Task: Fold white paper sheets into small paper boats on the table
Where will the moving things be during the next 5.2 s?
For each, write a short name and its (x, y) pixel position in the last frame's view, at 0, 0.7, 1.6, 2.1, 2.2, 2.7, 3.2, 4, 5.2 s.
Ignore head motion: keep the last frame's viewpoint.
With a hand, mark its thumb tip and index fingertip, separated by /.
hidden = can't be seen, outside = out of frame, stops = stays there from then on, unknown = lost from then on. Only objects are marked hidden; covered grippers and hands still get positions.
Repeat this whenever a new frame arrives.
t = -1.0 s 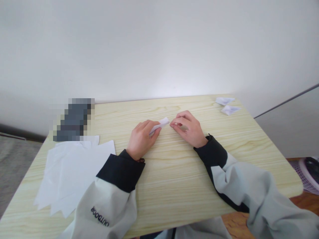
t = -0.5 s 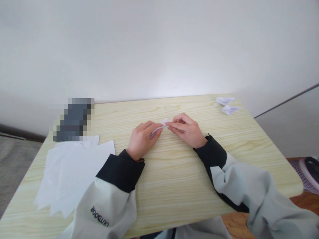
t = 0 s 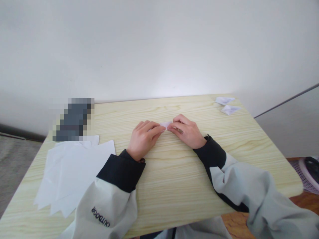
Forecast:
folded white paper: (164, 125) (165, 124) (162, 125) (162, 126) (162, 127) (164, 128) (160, 130) (159, 135) (161, 137)
left hand: (163, 131)/(165, 130) (157, 128)/(164, 125) (155, 127)/(161, 121) (161, 128)/(160, 125) (162, 128)/(160, 127) (163, 130)/(164, 129) (163, 129)/(163, 128) (165, 128)/(163, 130) (166, 131)/(165, 133)
right hand: (169, 129)/(168, 130) (171, 126)/(170, 126) (171, 127)/(169, 128) (171, 128)/(168, 128) (171, 128)/(168, 129) (170, 128)/(169, 124) (172, 130)/(167, 130) (173, 131)/(166, 132) (170, 133)/(170, 136)

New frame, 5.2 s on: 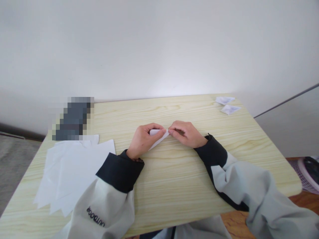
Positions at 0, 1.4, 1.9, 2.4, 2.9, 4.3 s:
folded white paper: (160, 136) (163, 123) stops
left hand: (166, 131)/(165, 132) (163, 127)/(160, 123) (164, 128)/(159, 124) (162, 127)/(151, 123) (162, 127)/(156, 123) (160, 126)/(159, 122)
right hand: (170, 132)/(170, 136) (174, 123)/(173, 128) (173, 124)/(172, 124) stops

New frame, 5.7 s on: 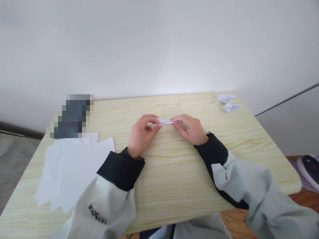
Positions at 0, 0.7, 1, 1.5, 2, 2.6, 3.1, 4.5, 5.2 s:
left hand: (161, 125)/(160, 125) (160, 124)/(160, 122) (158, 122)/(159, 120) (160, 125)/(159, 125) (160, 124)/(159, 123) (160, 126)/(162, 127) (162, 126)/(159, 123) (161, 125)/(159, 124) (154, 120)/(148, 118)
right hand: (173, 124)/(171, 124) (174, 124)/(172, 124) (174, 124)/(172, 124) (174, 124)/(172, 123) (174, 124)/(172, 123) (173, 126)/(171, 126) (173, 126)/(172, 125) (172, 125)/(172, 119) (176, 120)/(171, 116)

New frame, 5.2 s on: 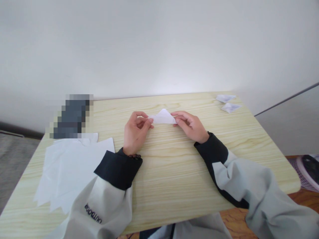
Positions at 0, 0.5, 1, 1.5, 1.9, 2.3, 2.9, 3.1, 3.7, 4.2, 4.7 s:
left hand: (154, 120)/(147, 118) (158, 123)/(154, 121) (156, 122)/(155, 122) (155, 123)/(155, 121) (158, 125)/(157, 124) (157, 126)/(156, 126) (158, 126)/(156, 120) (159, 126)/(158, 124) (158, 125)/(158, 127) (156, 125)/(157, 125) (158, 126)/(158, 128)
right hand: (176, 120)/(171, 116) (173, 123)/(170, 118) (174, 123)/(170, 122) (174, 123)/(171, 122) (174, 123)/(170, 123) (173, 124)/(170, 124) (173, 123)/(170, 122) (173, 124)/(170, 119) (172, 125)/(169, 119) (172, 124)/(167, 121) (171, 126)/(166, 122)

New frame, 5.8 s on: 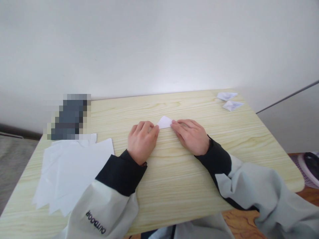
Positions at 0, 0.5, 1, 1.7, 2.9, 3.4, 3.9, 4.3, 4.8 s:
left hand: (158, 130)/(158, 130) (159, 134)/(157, 124) (160, 134)/(158, 124) (160, 131)/(160, 126) (164, 134)/(164, 125) (161, 131)/(161, 122) (162, 131)/(162, 124) (162, 131)/(162, 124) (167, 130)/(162, 118)
right hand: (176, 131)/(170, 127) (175, 131)/(170, 126) (175, 130)/(170, 126) (176, 127)/(170, 127) (175, 127)/(171, 128) (172, 127)/(171, 121) (169, 130)/(170, 120) stops

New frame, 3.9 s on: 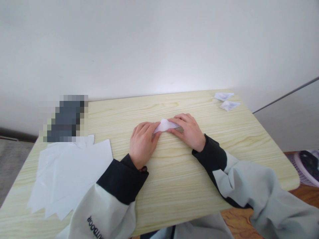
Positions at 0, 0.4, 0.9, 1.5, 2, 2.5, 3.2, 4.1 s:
folded white paper: (165, 125) (165, 125) (164, 124) (159, 116) (162, 122) stops
left hand: (160, 131)/(160, 125) (160, 131)/(160, 124) (164, 131)/(160, 118) (161, 120)/(159, 112) (163, 123)/(161, 114) (162, 124)/(163, 116) (158, 124)/(160, 117) (156, 123)/(160, 116)
right hand: (167, 131)/(168, 121) (167, 131)/(167, 120) (167, 130)/(166, 120) (163, 124)/(162, 118) (167, 125)/(164, 122) (165, 124)/(164, 122) (166, 126)/(165, 124) (170, 124)/(166, 121)

